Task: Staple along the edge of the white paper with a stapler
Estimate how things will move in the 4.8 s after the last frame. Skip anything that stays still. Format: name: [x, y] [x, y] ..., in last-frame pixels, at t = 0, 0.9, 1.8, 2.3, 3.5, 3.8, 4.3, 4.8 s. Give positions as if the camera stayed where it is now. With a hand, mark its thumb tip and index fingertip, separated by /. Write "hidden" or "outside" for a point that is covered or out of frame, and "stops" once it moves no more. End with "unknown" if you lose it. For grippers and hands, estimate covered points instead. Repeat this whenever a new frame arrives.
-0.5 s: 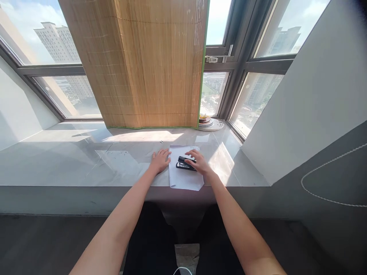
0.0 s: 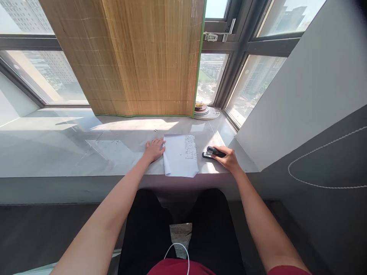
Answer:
black stapler: [214, 154] [201, 151] [195, 151] stops
right hand: [210, 154]/[210, 147] [198, 152]/[195, 145] [196, 152]/[190, 145] [198, 151]/[190, 145] [198, 151]/[189, 146] [197, 151]/[189, 146] [197, 152]/[188, 148] [199, 150]/[191, 144]

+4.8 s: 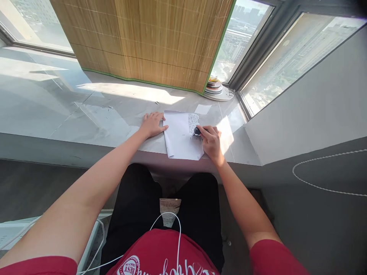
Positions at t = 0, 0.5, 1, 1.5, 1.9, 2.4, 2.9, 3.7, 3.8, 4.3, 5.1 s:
black stapler: [200, 132] [200, 133] [199, 133] [204, 131] [206, 130] [215, 127] [178, 125] [181, 126] [180, 125] [173, 124] [179, 123]
left hand: [168, 126]/[166, 120] [168, 126]/[167, 118] [167, 126]/[166, 119] [167, 126]/[165, 119] [166, 126]/[165, 121] [166, 126]/[165, 121] [164, 123]/[166, 119] [158, 119]/[164, 117] [158, 119]/[163, 116] [154, 117]/[162, 114] [174, 126]/[173, 123]
right hand: [204, 133]/[196, 126] [205, 133]/[196, 127] [203, 134]/[194, 128] [205, 132]/[201, 123] [208, 133]/[206, 121] [216, 128]/[219, 118] [178, 126]/[177, 118] [192, 121]/[188, 120] [185, 125]/[183, 123] [181, 130]/[171, 128] [176, 128]/[176, 121]

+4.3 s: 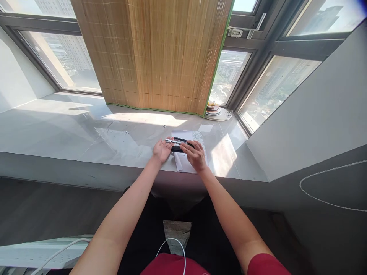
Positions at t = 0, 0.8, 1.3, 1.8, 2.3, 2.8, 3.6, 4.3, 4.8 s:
black stapler: [179, 144] [184, 143] stops
left hand: [163, 139]/[170, 136] [181, 146]/[179, 144] [183, 148]/[181, 146] [182, 147]/[180, 147] [181, 147]/[180, 147] [182, 148]/[180, 148] [162, 130]/[166, 127] [162, 141]/[165, 143] [162, 140]/[167, 139]
right hand: [187, 150]/[178, 148] [183, 148]/[182, 142] [181, 151]/[177, 148] [192, 144]/[188, 141] [196, 140]/[193, 144] [211, 138]/[212, 135] [212, 143]/[210, 144] [194, 139]/[193, 142] [188, 149]/[186, 141]

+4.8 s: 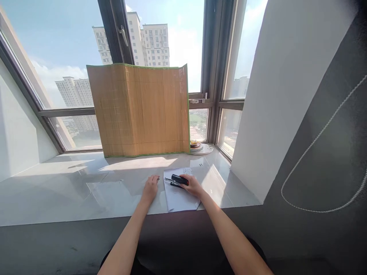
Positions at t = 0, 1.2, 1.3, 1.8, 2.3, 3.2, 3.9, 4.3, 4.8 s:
black stapler: [179, 181] [178, 183] [178, 183] [180, 184] [177, 188] [194, 187] [156, 195] [179, 193] [181, 191]
white paper with handwriting: [181, 189] [181, 189] [181, 189] [181, 189] [181, 189] [196, 188] [160, 195] [182, 194] [184, 191]
left hand: [156, 181]/[161, 179] [164, 184]/[166, 185] [165, 185]/[166, 185] [164, 187]/[167, 183] [163, 182]/[164, 182] [150, 183]/[151, 183] [133, 188]/[135, 186] [133, 188]/[135, 186] [164, 185]/[167, 180]
right hand: [180, 185]/[178, 178] [180, 187]/[176, 179] [180, 187]/[176, 179] [182, 185]/[177, 179] [180, 189]/[174, 182] [189, 172]/[190, 166] [156, 177]/[159, 167] [176, 176]/[178, 167] [177, 175]/[179, 166]

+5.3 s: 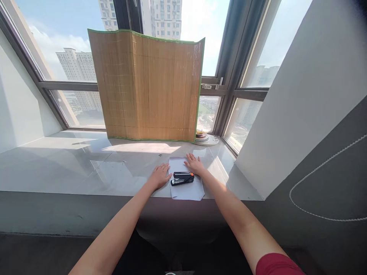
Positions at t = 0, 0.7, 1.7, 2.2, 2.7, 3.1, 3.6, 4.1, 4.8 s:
black stapler: [182, 179] [182, 179] [211, 180] stops
left hand: [171, 174]/[171, 168] [171, 174]/[171, 168] [171, 173]/[170, 168] [171, 173]/[171, 168] [172, 173]/[171, 168] [171, 173]/[171, 167] [200, 194]/[203, 185] [198, 194]/[204, 186] [189, 182]/[187, 174]
right hand: [185, 161]/[187, 155] [196, 163]/[193, 160] [213, 181]/[209, 173] [212, 178]/[208, 172] [209, 180]/[204, 172] [202, 185]/[204, 172] [204, 184]/[203, 172] [215, 183]/[206, 172] [212, 181]/[204, 171]

